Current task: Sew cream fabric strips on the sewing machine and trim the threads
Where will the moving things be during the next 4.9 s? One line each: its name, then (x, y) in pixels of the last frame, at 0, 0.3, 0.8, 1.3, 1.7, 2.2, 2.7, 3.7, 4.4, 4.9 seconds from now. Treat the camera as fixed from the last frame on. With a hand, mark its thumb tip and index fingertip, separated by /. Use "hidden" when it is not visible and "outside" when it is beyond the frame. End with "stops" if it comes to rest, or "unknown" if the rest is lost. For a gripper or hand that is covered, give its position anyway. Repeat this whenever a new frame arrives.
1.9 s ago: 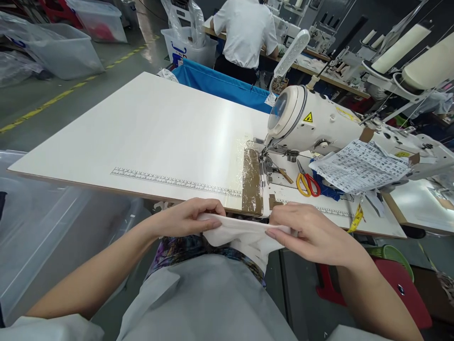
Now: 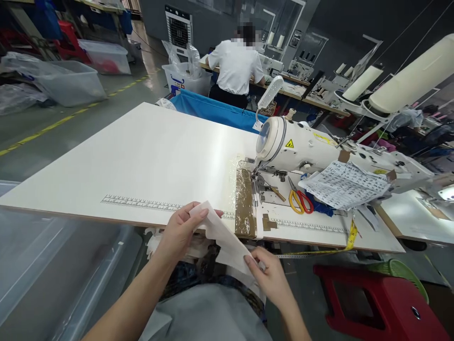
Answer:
cream fabric strip: (226, 240) (226, 239) (236, 250) (231, 249) (231, 251) (227, 258) (223, 260) (223, 259) (224, 266) (225, 267)
red and yellow scissors: (298, 197) (298, 197) (298, 197) (296, 195) (299, 237) (268, 255) (263, 254) (264, 253) (261, 254) (255, 252)
left hand: (209, 209)/(210, 216) (229, 229)/(233, 232) (240, 239)/(240, 243) (235, 235)/(232, 240) (235, 240)/(235, 246) (231, 247)/(230, 251) (225, 247)/(223, 253) (227, 247)/(224, 255) (233, 252)/(225, 259) (234, 254)/(225, 261)
right hand: (247, 255)/(251, 269) (252, 244)/(246, 236) (248, 237)/(249, 245) (298, 199)/(298, 197) (291, 241)/(296, 235) (267, 266)/(277, 252) (267, 261)/(276, 252) (272, 258)/(283, 255) (267, 257)/(278, 258) (258, 258)/(269, 252)

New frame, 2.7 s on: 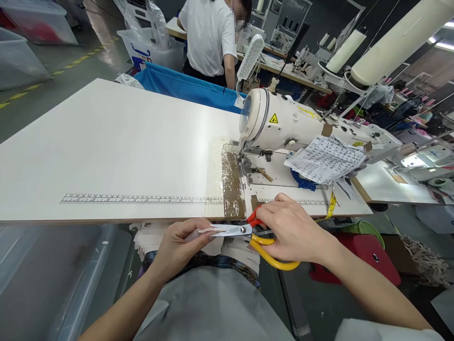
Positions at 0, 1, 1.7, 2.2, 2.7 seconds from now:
left hand: (213, 231)/(212, 238) (215, 231)/(213, 239) (221, 235)/(214, 243) (223, 237)/(214, 245) (225, 233)/(214, 244)
right hand: (257, 238)/(265, 229) (261, 235)/(271, 231) (256, 235)/(267, 234) (247, 237)/(257, 230) (248, 237)/(267, 234)

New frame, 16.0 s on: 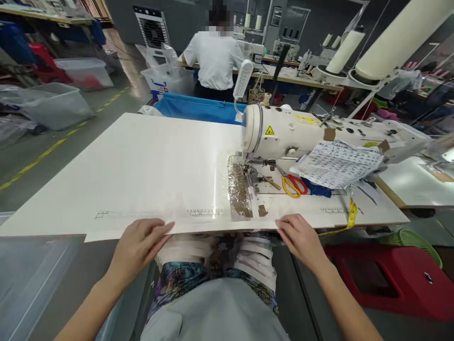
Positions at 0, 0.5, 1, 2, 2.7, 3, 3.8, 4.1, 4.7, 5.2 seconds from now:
cream fabric strip: (221, 225) (218, 265) (211, 265) (211, 266) (214, 268) (212, 262) (200, 278) (194, 284) (202, 280) (213, 261)
left hand: (165, 233)/(174, 223) (209, 240)/(202, 254) (217, 241)/(206, 254) (217, 249)/(206, 261) (213, 247)/(208, 258) (200, 246)/(205, 249) (162, 260)/(158, 270) (154, 262)/(147, 271) (161, 257)/(163, 259) (163, 242)/(166, 243)
right hand: (281, 228)/(276, 223) (247, 249)/(233, 247) (223, 256)/(240, 258) (220, 245)/(227, 246) (219, 243)/(232, 244) (227, 238)/(237, 241) (244, 280)/(253, 291) (245, 299)/(253, 311) (258, 284)/(264, 297) (269, 268)/(273, 272)

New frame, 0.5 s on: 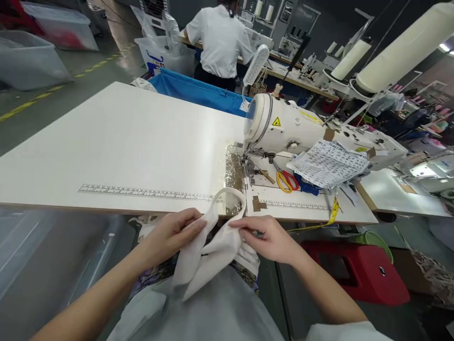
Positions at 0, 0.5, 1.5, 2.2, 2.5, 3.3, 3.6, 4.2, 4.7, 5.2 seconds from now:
cream fabric strip: (213, 244) (207, 244) (208, 244) (210, 246) (208, 240) (199, 252) (195, 256) (202, 253) (212, 238) (195, 241)
left hand: (206, 220)/(196, 234) (214, 222)/(201, 234) (216, 228)/(202, 239) (211, 226)/(204, 237) (198, 224)/(201, 229) (158, 236)/(152, 245) (150, 236)/(142, 244) (158, 232)/(160, 234) (161, 217)/(161, 220) (166, 196)/(168, 205)
right hand: (242, 232)/(228, 229) (219, 236)/(236, 239) (218, 225)/(224, 227) (217, 223)/(229, 226) (225, 219)/(233, 223) (245, 253)/(253, 263) (247, 268)/(254, 278) (259, 257)/(264, 267) (267, 245)/(269, 250) (226, 255)/(229, 262)

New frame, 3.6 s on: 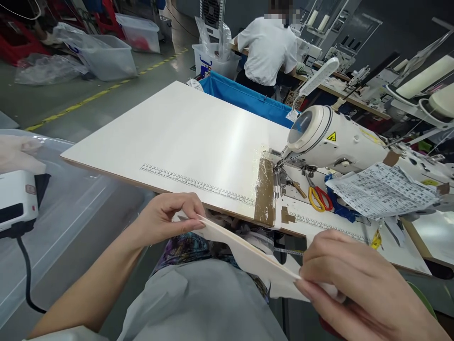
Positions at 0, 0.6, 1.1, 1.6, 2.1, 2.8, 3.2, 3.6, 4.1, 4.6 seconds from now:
cream fabric strip: (245, 252) (251, 251) (256, 239) (232, 237) (243, 226) (244, 231) (249, 235) (248, 247) (242, 244) (243, 247)
red and yellow scissors: (316, 194) (316, 194) (316, 194) (316, 194) (316, 194) (317, 193) (314, 225) (284, 249) (278, 246) (281, 249)
left hand: (201, 222)/(196, 227) (209, 219)/(209, 222) (212, 207)/(207, 209) (217, 189)/(214, 197) (247, 224)/(248, 226) (250, 221)/(250, 224) (253, 229)/(256, 232) (253, 236)/(254, 238) (246, 234)/(246, 241) (249, 237)/(244, 245)
right hand: (303, 280)/(309, 293) (313, 272)/(317, 285) (314, 263)/(316, 268) (255, 258)/(256, 267) (257, 222)/(254, 227) (318, 197)/(317, 192) (308, 225)/(310, 221) (289, 262)/(293, 248) (281, 261)/(283, 242) (286, 252)/(292, 251)

